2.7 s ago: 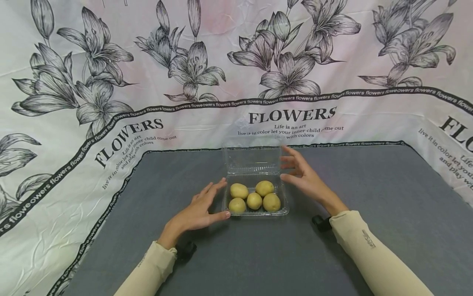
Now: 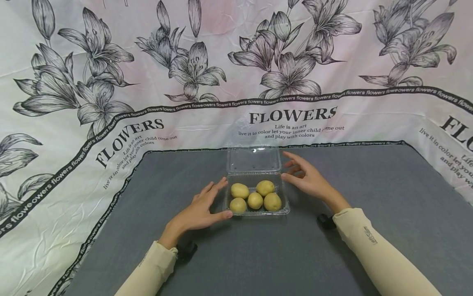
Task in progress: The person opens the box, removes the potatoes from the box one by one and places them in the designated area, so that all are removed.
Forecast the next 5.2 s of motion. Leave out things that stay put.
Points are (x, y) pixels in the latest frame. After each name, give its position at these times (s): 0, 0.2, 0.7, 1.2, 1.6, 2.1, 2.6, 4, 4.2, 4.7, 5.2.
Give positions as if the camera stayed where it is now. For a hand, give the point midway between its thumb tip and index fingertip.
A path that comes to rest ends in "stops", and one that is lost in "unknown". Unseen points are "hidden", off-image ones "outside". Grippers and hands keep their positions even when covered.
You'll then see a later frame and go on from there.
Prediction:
right hand: (285, 162) (283, 166) (275, 174) (270, 181) (268, 183) stops

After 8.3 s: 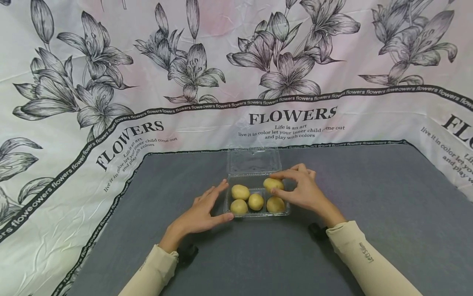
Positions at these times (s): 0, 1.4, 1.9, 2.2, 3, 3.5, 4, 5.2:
small yellow potato: (273, 185) (292, 171) (295, 171) (300, 169) (306, 171) (306, 175) (307, 178) (308, 184)
right hand: (274, 184) (294, 170) (297, 170) (301, 168) (306, 170) (306, 173) (307, 176) (307, 182)

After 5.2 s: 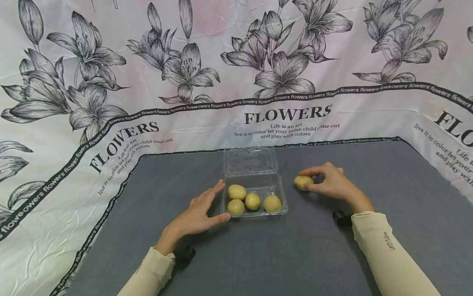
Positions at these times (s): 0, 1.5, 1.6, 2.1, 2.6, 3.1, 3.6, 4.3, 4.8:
right hand: (303, 180) (303, 180) (303, 180) (300, 175) (289, 176) (278, 184) (272, 192) (272, 201) (269, 195)

